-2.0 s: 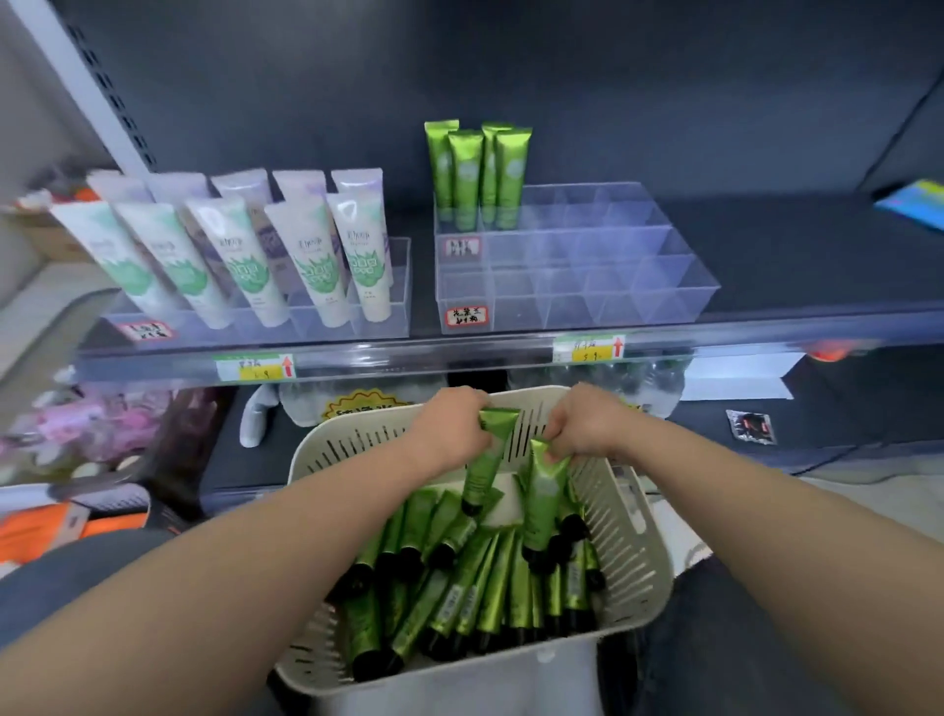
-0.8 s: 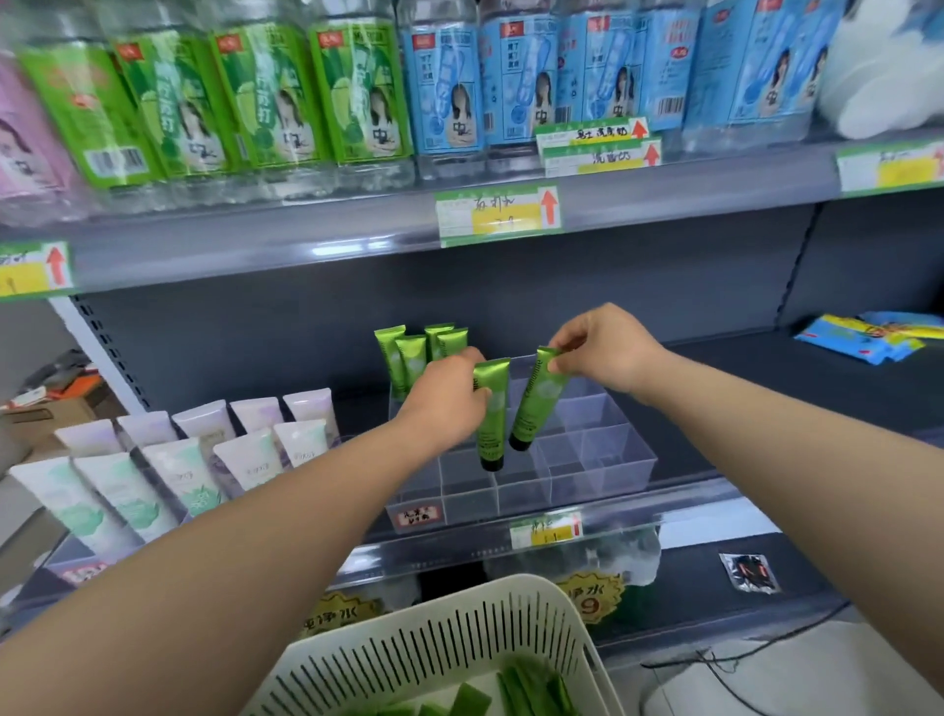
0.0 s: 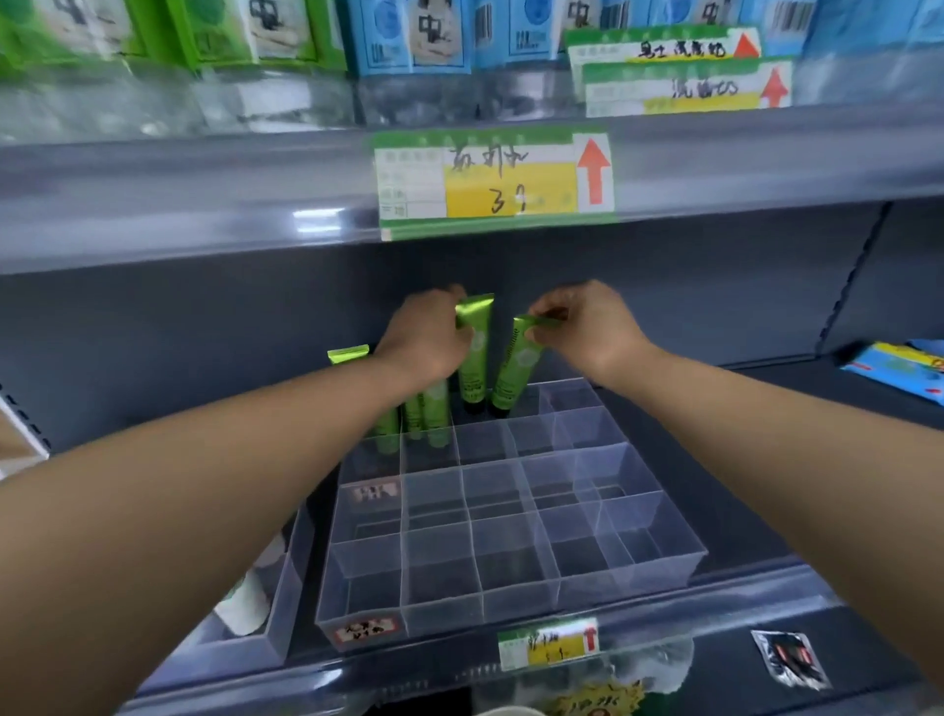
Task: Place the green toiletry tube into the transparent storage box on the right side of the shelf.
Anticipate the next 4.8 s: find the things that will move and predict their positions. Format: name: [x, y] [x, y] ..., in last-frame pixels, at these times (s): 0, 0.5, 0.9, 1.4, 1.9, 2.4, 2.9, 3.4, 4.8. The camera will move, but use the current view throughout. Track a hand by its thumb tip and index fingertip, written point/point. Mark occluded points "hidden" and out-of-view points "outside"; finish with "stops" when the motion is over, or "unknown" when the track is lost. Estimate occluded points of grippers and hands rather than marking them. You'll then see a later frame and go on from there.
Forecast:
green tube with black cap: [474, 351] [466, 375] [464, 397] [462, 394] stops
green tube with black cap: [516, 365] [490, 381] [488, 393] stops
left hand: [468, 323]/[466, 302] [466, 339]/[473, 331] [460, 361]/[468, 348] [451, 354]/[466, 338] [438, 363]/[454, 334] [415, 467]/[423, 400] outside/[374, 593] outside outside
right hand: [534, 329]/[525, 323] [498, 346]/[485, 343] [501, 358]/[479, 357] [511, 358]/[488, 347] [503, 368]/[487, 335] [452, 486]/[457, 411] outside/[443, 618] outside outside

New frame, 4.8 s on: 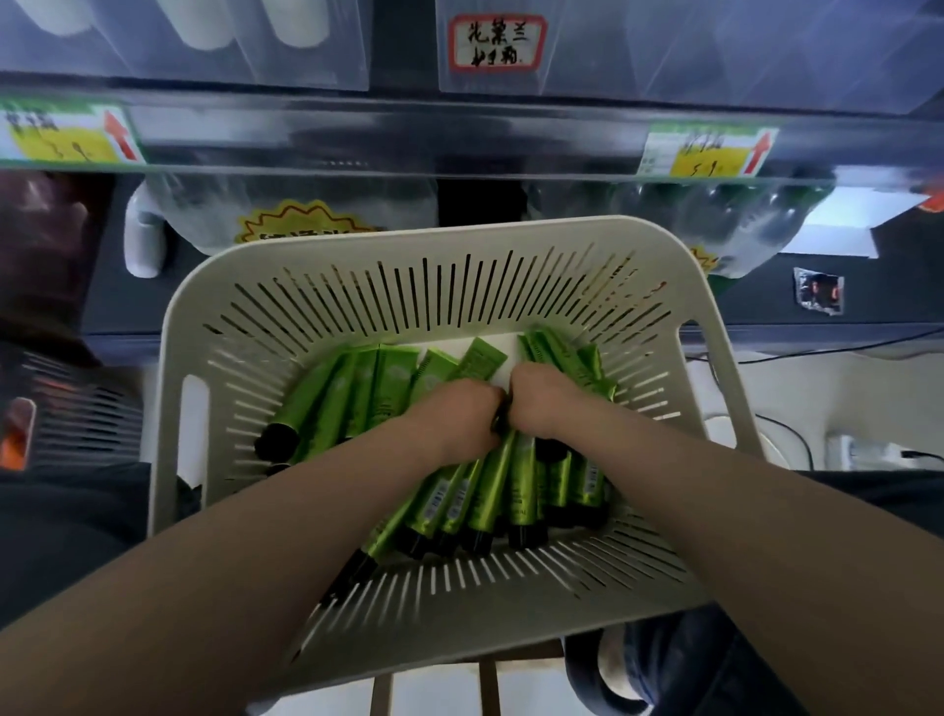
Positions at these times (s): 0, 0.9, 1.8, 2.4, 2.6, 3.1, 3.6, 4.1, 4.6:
green tube with black cap: [460, 499] [445, 491] [536, 353] outside outside outside outside outside outside
green tube with black cap: [491, 490] [486, 472] [649, 319] outside outside outside outside outside outside
left hand: [494, 424]/[492, 421] [424, 406]/[455, 389] [533, 248]/[566, 247] outside unknown
right hand: [518, 410]/[520, 418] [513, 424]/[510, 416] [755, 288]/[743, 260] outside outside outside outside outside outside

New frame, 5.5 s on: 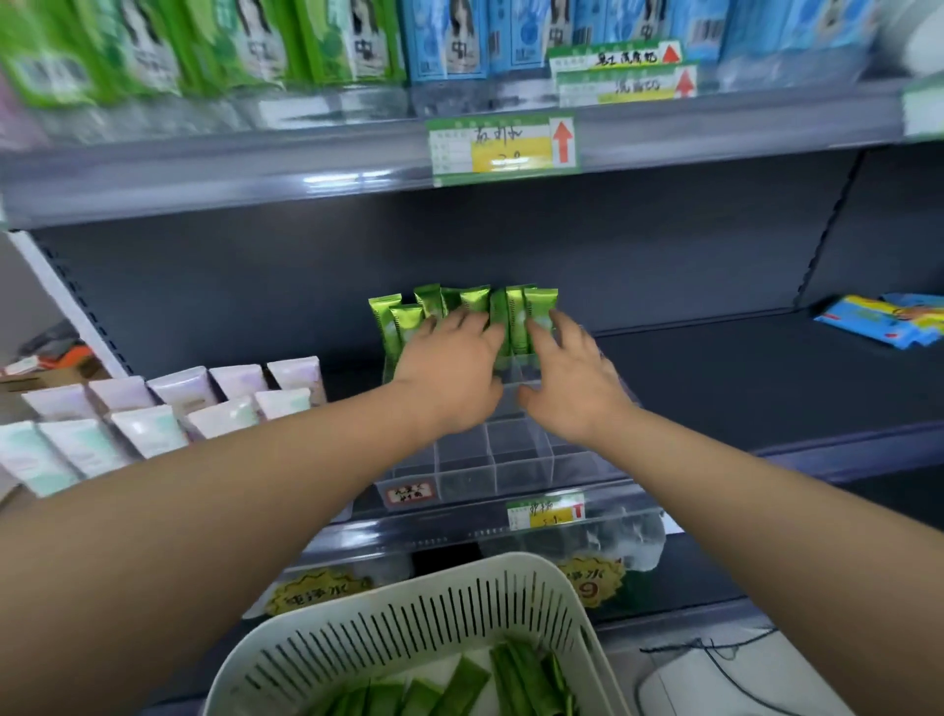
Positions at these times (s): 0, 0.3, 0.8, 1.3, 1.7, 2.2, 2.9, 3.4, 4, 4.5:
green tube with black cap: hidden hidden hidden hidden hidden hidden hidden outside outside [455, 698]
green tube with black cap: hidden hidden outside outside outside outside outside outside outside [517, 707]
left hand: [500, 373]/[498, 318] [481, 459]/[474, 380] [433, 657]/[426, 561] [417, 715]/[417, 654] outside outside outside outside outside [445, 631]/[456, 630]
right hand: [518, 383]/[529, 314] [504, 475]/[521, 387] [477, 660]/[485, 546] outside/[470, 673] outside outside outside outside outside [518, 649]/[515, 625]

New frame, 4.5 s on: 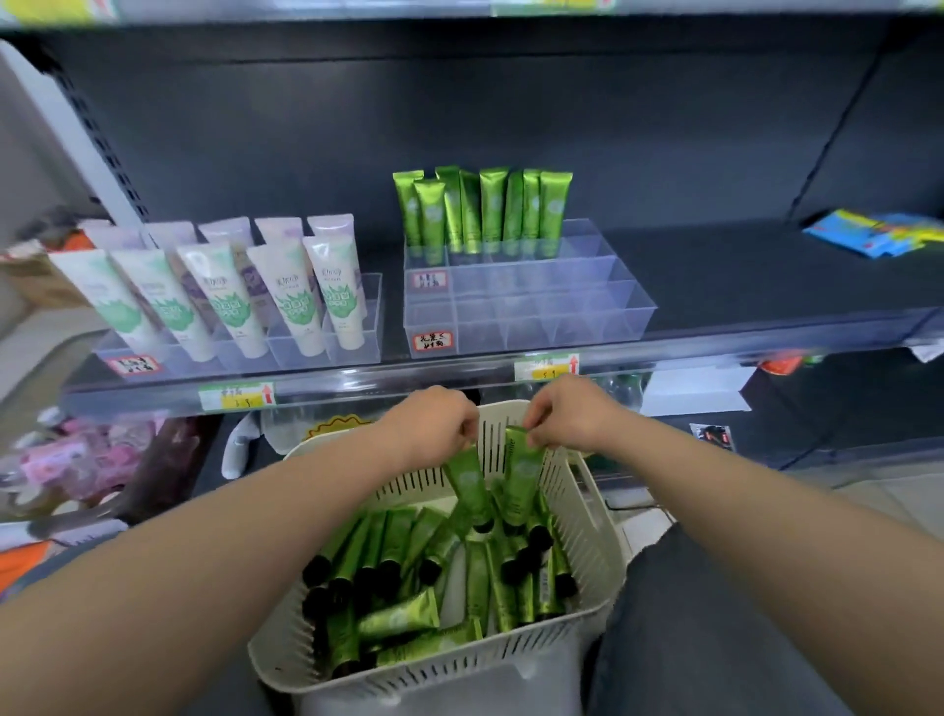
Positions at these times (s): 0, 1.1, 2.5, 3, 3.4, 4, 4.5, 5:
green tube with black cap: [469, 486] [593, 235] [574, 200] stops
green tube with black cap: [521, 478] [637, 249] [590, 209] [586, 216] [594, 203] stops
left hand: [466, 432]/[474, 434] [596, 164]/[605, 171] [574, 149]/[586, 156] [575, 162]/[587, 165] [588, 164]/[591, 154] [553, 208]/[553, 161] [490, 301]/[484, 227] [432, 433]/[424, 363]
right hand: [523, 443]/[521, 430] [673, 196]/[666, 195] [618, 171]/[602, 171] [615, 191]/[603, 178] [599, 193]/[605, 149] [565, 204]/[579, 147] [485, 303]/[502, 227] [452, 447]/[463, 367]

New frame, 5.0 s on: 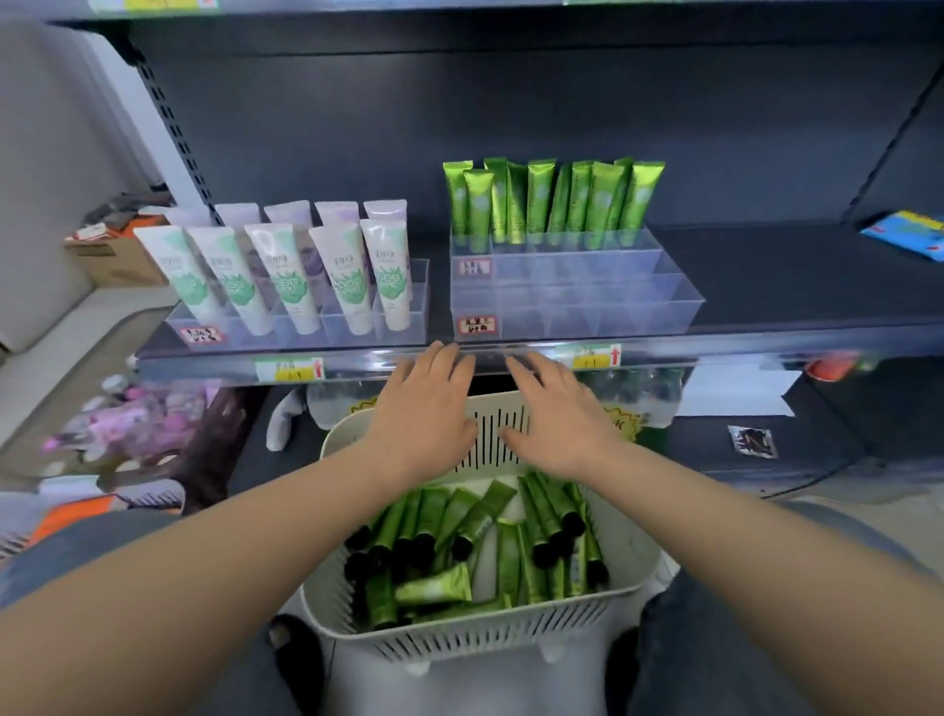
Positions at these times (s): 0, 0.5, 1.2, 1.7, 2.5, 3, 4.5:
green tube with black cap: [431, 589] [431, 589] [444, 605] [454, 617] [433, 569] [464, 469] [461, 180]
green tube with black cap: [460, 610] [460, 610] [460, 610] [453, 633] [488, 551] [515, 457] [495, 182]
left hand: [478, 409]/[472, 343] [453, 490]/[450, 457] [459, 564]/[461, 562] [453, 562]/[460, 565] [438, 527]/[456, 529] [472, 420]/[477, 410] [450, 130]/[463, 138]
right hand: [496, 424]/[509, 348] [494, 500]/[503, 454] [501, 577]/[509, 583] [498, 612]/[495, 600] [509, 523]/[509, 518] [532, 414]/[528, 409] [513, 136]/[502, 138]

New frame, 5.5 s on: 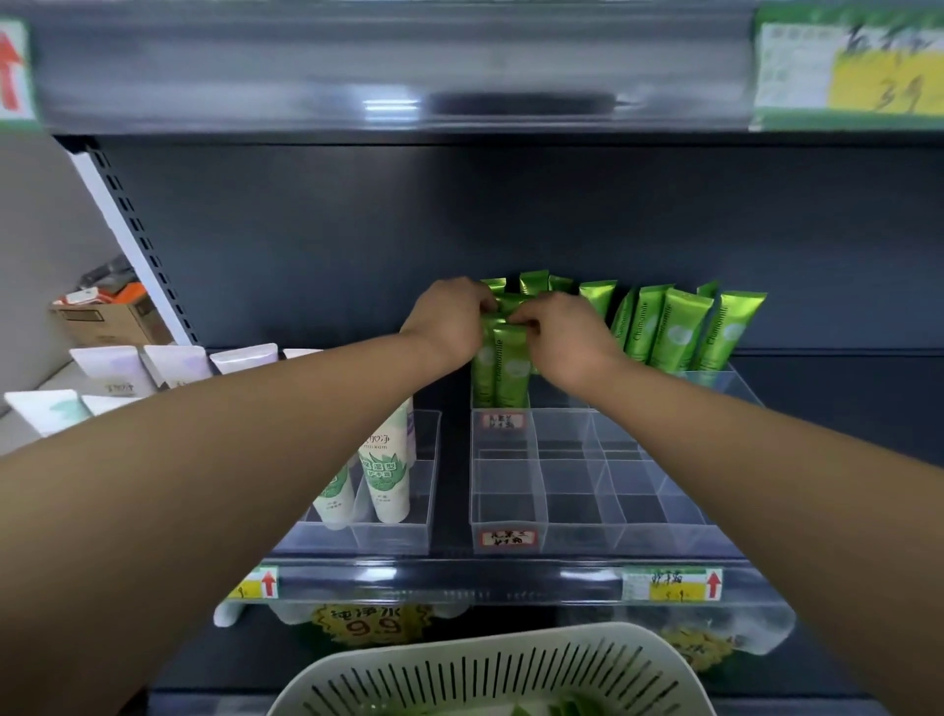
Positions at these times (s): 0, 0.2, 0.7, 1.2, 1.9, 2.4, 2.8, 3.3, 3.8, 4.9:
left hand: [471, 315]/[493, 303] [475, 325]/[487, 309] [507, 356]/[507, 297] [532, 495]/[526, 361] outside/[461, 654] outside outside outside outside outside
right hand: [537, 334]/[507, 315] [539, 334]/[512, 308] [529, 374]/[533, 295] [550, 495]/[573, 362] outside/[528, 643] outside outside outside outside outside

